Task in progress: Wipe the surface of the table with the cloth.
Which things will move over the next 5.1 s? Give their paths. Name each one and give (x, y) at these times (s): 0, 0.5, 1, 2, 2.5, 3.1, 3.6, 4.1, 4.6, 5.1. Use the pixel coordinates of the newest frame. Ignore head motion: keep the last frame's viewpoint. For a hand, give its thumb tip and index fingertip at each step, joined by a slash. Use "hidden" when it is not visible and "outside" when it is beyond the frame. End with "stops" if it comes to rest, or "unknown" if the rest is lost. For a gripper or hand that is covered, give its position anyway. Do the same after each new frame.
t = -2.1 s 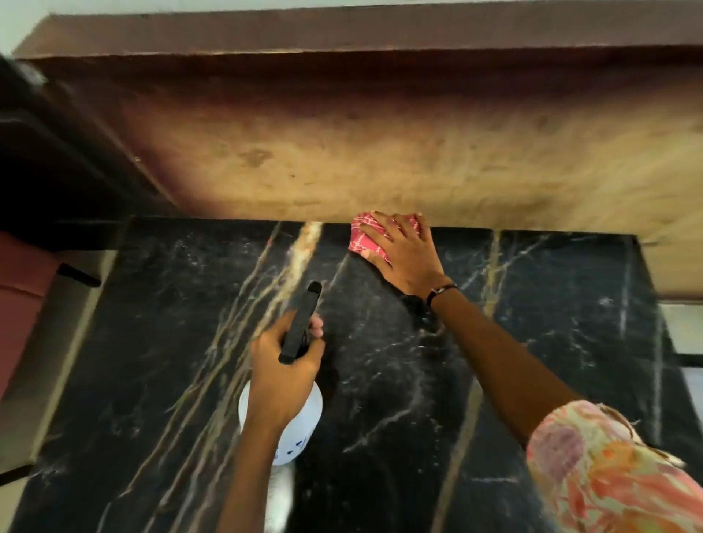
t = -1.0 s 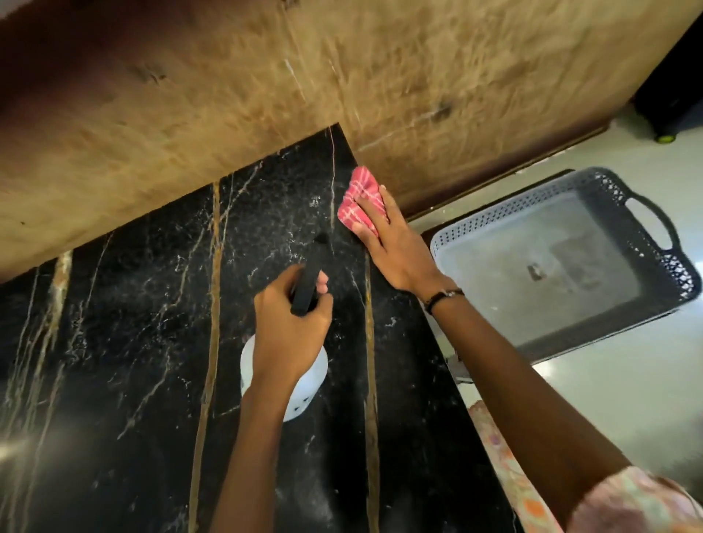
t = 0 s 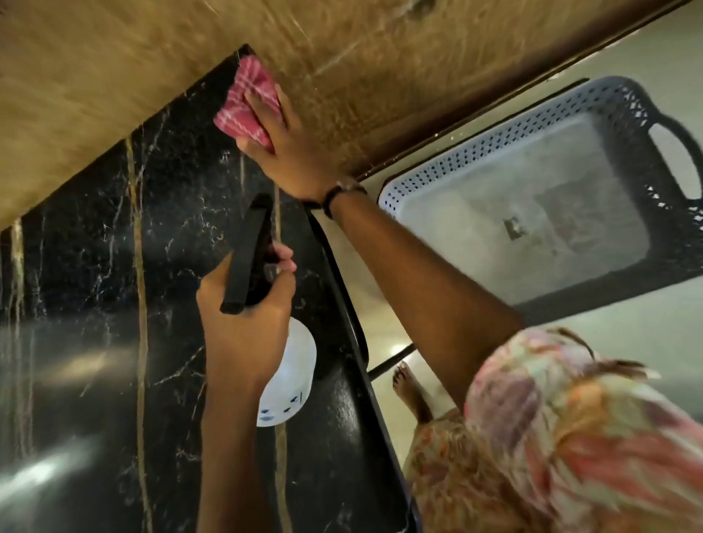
white spray bottle with black trigger: (267, 330) (282, 451) outside outside outside outside outside outside outside outside
pink checked cloth: (250, 105) (346, 366) (353, 423) (408, 489) (282, 522) (219, 530) outside outside outside outside
left hand: (286, 269)/(294, 258) (314, 386)/(327, 382) outside outside outside outside outside outside outside outside
right hand: (244, 140)/(253, 93) (331, 416)/(338, 349) (352, 466)/(357, 403) (407, 483)/(375, 507) (322, 518)/outside unknown

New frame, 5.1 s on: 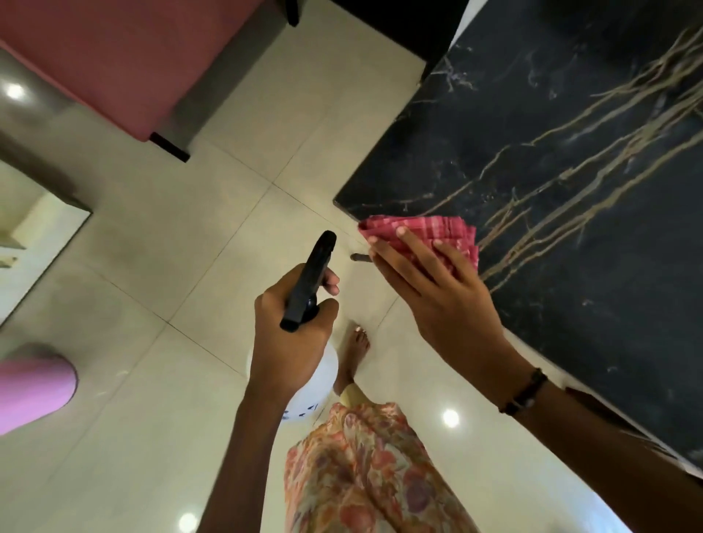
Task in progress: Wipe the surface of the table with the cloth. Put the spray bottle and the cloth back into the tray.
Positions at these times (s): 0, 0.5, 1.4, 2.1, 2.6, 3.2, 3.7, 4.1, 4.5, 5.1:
white spray bottle with black trigger: (301, 339) (249, 236) (270, 124) (331, 74) (375, 14) outside (393, 51) (423, 152) (457, 140) (467, 138)
pink checked cloth: (423, 243) (366, 160) (431, 103) outside outside outside (426, 217) (487, 294) (546, 296) (506, 227)
left hand: (327, 308)/(341, 284) (278, 209)/(289, 152) (297, 102)/(308, 96) (374, 62)/(375, 43) (418, 5)/outside outside (429, 16)/outside (464, 99)/(521, 42) (495, 80)/(556, 29) (545, 78)/(532, 68)
right hand: (424, 292)/(386, 246) (349, 146)/(364, 134) (396, 125)/(401, 100) (469, 15)/outside outside outside (410, 269)/(408, 217) (483, 341)/(466, 305) (570, 276)/(563, 245) (499, 238)/(531, 192)

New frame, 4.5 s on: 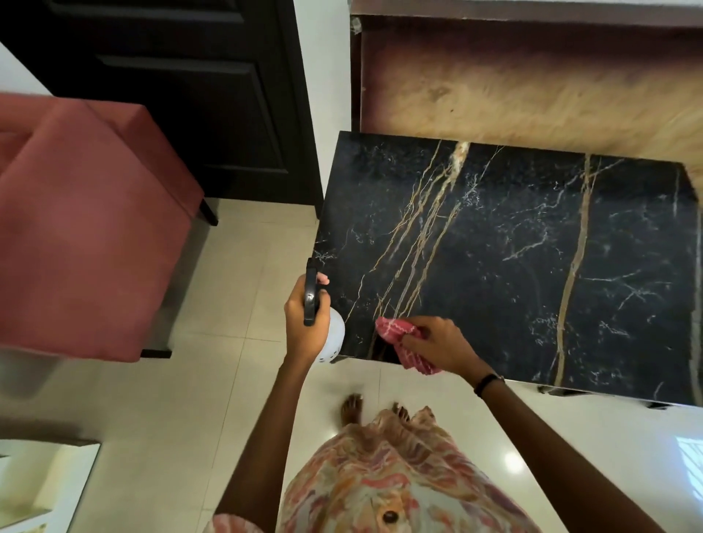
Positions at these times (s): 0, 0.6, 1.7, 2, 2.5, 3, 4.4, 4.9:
white spray bottle with black trigger: (321, 319) (330, 309) (322, 311) (346, 299) (533, 308) outside outside outside
pink checked cloth: (406, 343) (379, 317) (387, 320) stops
left hand: (323, 292)/(330, 278) (339, 283)/(338, 272) (333, 313)/(316, 286) (340, 311)/(324, 280) (556, 337)/(538, 290) outside outside outside
right hand: (402, 333)/(398, 318) (375, 327)/(379, 298) (318, 321)/(322, 299) (337, 303)/(347, 281) (542, 313)/(544, 288) outside outside outside

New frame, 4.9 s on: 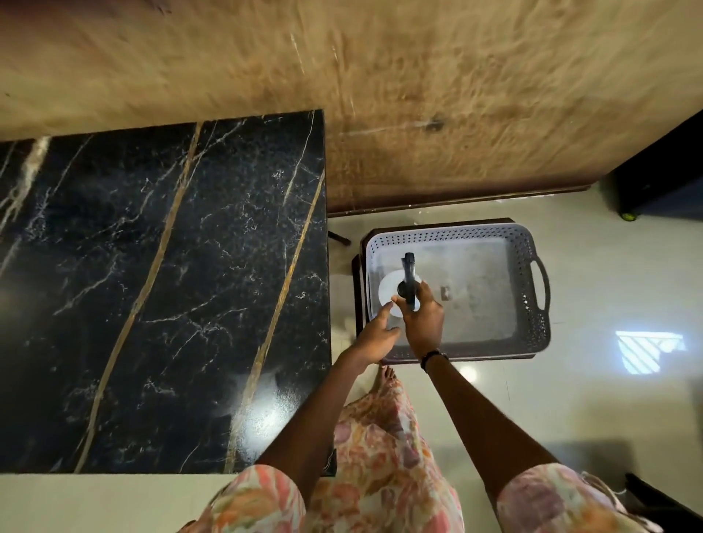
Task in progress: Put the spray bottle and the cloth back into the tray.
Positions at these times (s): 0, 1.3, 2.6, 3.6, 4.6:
pink checked cloth: outside outside outside outside (479, 309)
left hand: (398, 326)/(393, 299) outside outside outside (426, 327)/(428, 316)
right hand: (394, 298)/(407, 283) outside outside outside (483, 302)/(489, 293)

